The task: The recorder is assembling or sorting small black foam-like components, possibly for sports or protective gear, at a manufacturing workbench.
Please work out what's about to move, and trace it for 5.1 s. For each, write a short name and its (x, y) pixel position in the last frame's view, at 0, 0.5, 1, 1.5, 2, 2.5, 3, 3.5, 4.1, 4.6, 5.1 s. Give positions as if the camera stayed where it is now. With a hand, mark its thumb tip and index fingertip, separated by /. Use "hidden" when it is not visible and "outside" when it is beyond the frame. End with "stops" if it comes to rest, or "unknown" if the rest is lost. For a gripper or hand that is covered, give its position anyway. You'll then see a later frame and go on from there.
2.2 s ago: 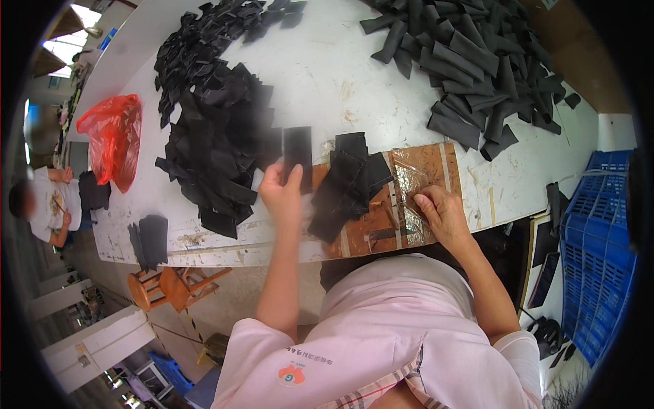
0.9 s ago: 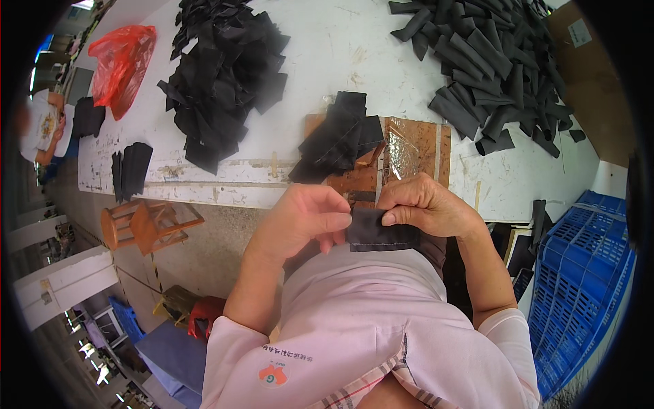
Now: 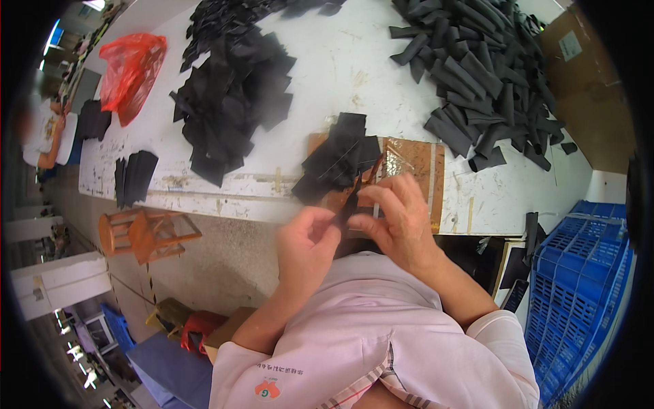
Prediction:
black fabric sleeve: (349, 204) (363, 201) (359, 205) (379, 203) (368, 172) (367, 174) (345, 163) (379, 166) (384, 170) (363, 169) (363, 168)
left hand: (337, 226)/(337, 221) (351, 203)/(346, 194) (342, 205)/(342, 188) (376, 212)/(373, 194) (344, 165)/(371, 145) (349, 173)/(354, 148) (351, 173)/(347, 165) (397, 180)/(394, 172) (397, 173)/(394, 165) (338, 157)/(351, 150) (348, 147)/(357, 145)
right hand: (360, 216)/(367, 198) (371, 207)/(376, 200) (370, 201)/(375, 212) (386, 199)/(389, 204) (383, 152)/(384, 174) (373, 152)/(375, 171) (370, 195)/(388, 177) (376, 188)/(383, 179) (381, 186)/(388, 176) (375, 186)/(391, 182) (367, 186)/(386, 187)

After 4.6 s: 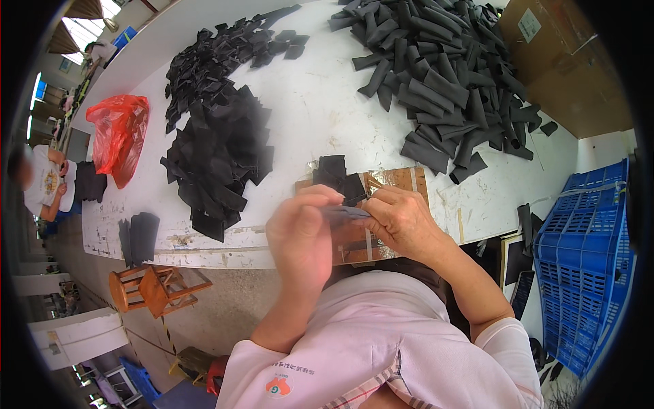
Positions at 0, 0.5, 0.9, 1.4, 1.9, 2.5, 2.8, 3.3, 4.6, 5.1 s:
black fabric sleeve: (331, 169) (331, 169) (336, 173) (298, 177) (354, 230) (357, 235) (357, 237) (356, 244) (351, 238) (354, 216)
left hand: (318, 213)/(329, 203) (327, 198)/(336, 193) (332, 165)/(322, 163) (263, 163)/(266, 160) (333, 233)/(341, 223) (347, 236)/(352, 236) (342, 240)/(349, 236) (352, 241)/(348, 239) (340, 228)/(343, 217) (341, 210)/(348, 190)
right hand: (361, 223)/(375, 217) (354, 224)/(372, 221) (398, 168)/(387, 184) (350, 246)/(355, 243) (344, 237)/(347, 230) (365, 242)/(373, 238) (370, 246)/(375, 244) (359, 250)/(362, 232) (360, 224)/(370, 225) (361, 201)/(365, 215)

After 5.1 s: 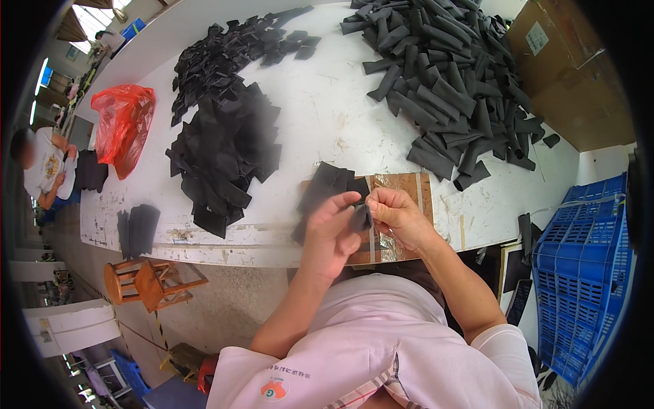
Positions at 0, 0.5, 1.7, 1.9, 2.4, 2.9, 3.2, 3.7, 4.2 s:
black fabric sleeve: (361, 217) (361, 210) (356, 223) (345, 202) hidden hidden hidden hidden hidden
black fabric sleeve: hidden hidden hidden hidden (316, 191) (358, 249) (357, 250) (360, 250) (350, 263)
left hand: (348, 211)/(356, 192) (345, 212)/(353, 202) (327, 212)/(338, 208) (320, 187)/(322, 183) (310, 197)/(304, 190) (331, 278)/(332, 247) (343, 285)/(341, 266) (341, 283)/(341, 270) (337, 270)/(335, 265)
right hand: (368, 203)/(371, 217) (364, 235)/(376, 210) (359, 232)/(379, 229) (363, 224)/(377, 223) (363, 241)/(364, 241) (370, 234)/(360, 234) (375, 234)/(362, 233) (374, 231)/(364, 230) (353, 260)/(354, 264)

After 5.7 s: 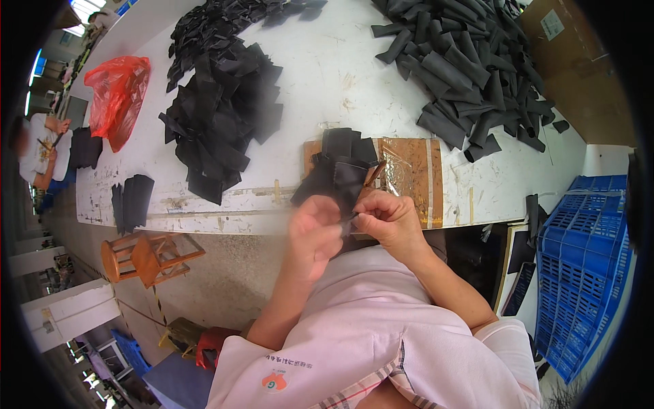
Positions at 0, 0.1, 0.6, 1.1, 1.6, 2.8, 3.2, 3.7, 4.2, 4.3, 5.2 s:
black fabric sleeve: (346, 217) (346, 222) (359, 239) (367, 216) (369, 175) (372, 177) (364, 176) (392, 174) (382, 173) (382, 177) (463, 48)
left hand: (339, 225)/(334, 210) (339, 226)/(334, 207) (345, 255)/(352, 214) (360, 215)/(354, 207) (343, 161)/(364, 144) (365, 174)/(366, 168) (381, 180)/(380, 170) (399, 177)/(396, 169) (393, 181)/(393, 170) (389, 180)/(390, 168) (313, 156)/(301, 144)
right hand: (358, 218)/(358, 214) (355, 221)/(359, 222) (365, 223)/(367, 230) (377, 210)/(387, 212) (383, 150)/(387, 168) (378, 185)/(383, 160) (372, 192)/(388, 182) (374, 186)/(376, 179) (374, 188)/(380, 180) (374, 188)/(381, 179) (429, 92)/(407, 119)

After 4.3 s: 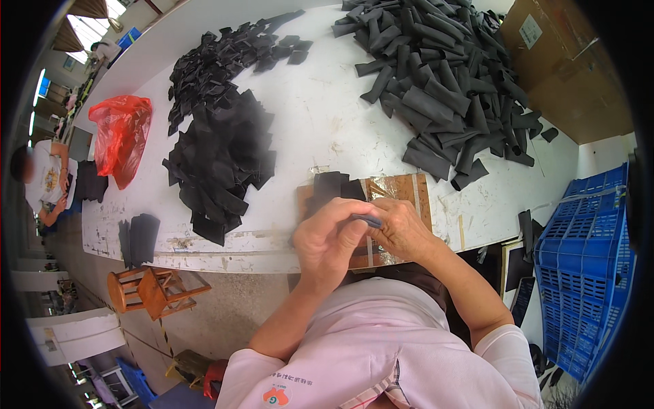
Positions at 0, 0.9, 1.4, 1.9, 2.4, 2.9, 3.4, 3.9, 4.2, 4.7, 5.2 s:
black fabric sleeve: (366, 220) (431, 90) hidden hidden hidden hidden hidden hidden hidden hidden hidden
black fabric sleeve: hidden hidden (313, 227) (331, 247) (385, 250) (375, 240) (376, 232) (362, 243) (362, 246) (368, 279) (346, 242)
left hand: (369, 224)/(369, 213) (305, 201)/(294, 189) (298, 222)/(296, 222) (325, 237)/(324, 236) (348, 283)/(352, 264) (358, 268)/(354, 265) (363, 263)/(359, 260) (355, 260)/(350, 249) (352, 257)/(353, 245) (366, 287)/(368, 256) (324, 231)/(343, 204)
right hand: (361, 229)/(367, 220) (399, 140)/(384, 165) (356, 257)/(357, 261) (336, 267)/(331, 261) (384, 258)/(377, 248) (381, 264)/(391, 254) (364, 283)/(376, 261) (370, 258)/(371, 252) (369, 255)/(372, 263) (375, 255)/(374, 259) (363, 206)/(368, 220)

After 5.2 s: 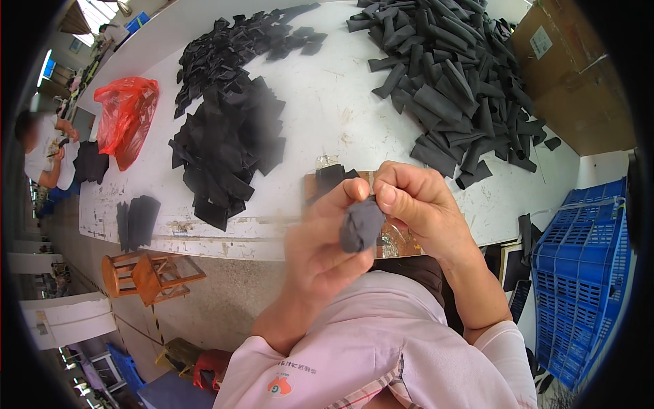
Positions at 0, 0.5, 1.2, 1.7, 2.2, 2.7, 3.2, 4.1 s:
black fabric sleeve: (361, 225) (351, 198) (362, 205) (380, 205) (355, 210) (386, 155) hidden hidden
black fabric sleeve: hidden hidden hidden hidden hidden hidden (329, 196) (370, 233)
left hand: (341, 212)/(361, 186) (335, 198)/(347, 178) (357, 209)/(356, 203) (389, 212)/(383, 205) (324, 202)/(336, 198) (331, 203)/(331, 194) (336, 208)/(328, 200) (336, 231)/(334, 227)
right hand: (379, 190)/(382, 206) (364, 185)/(370, 203) (365, 224)/(381, 213) (369, 218)/(373, 212) (362, 220)/(378, 214) (386, 174)/(387, 191) (387, 212)/(382, 232) (362, 239)/(373, 236)

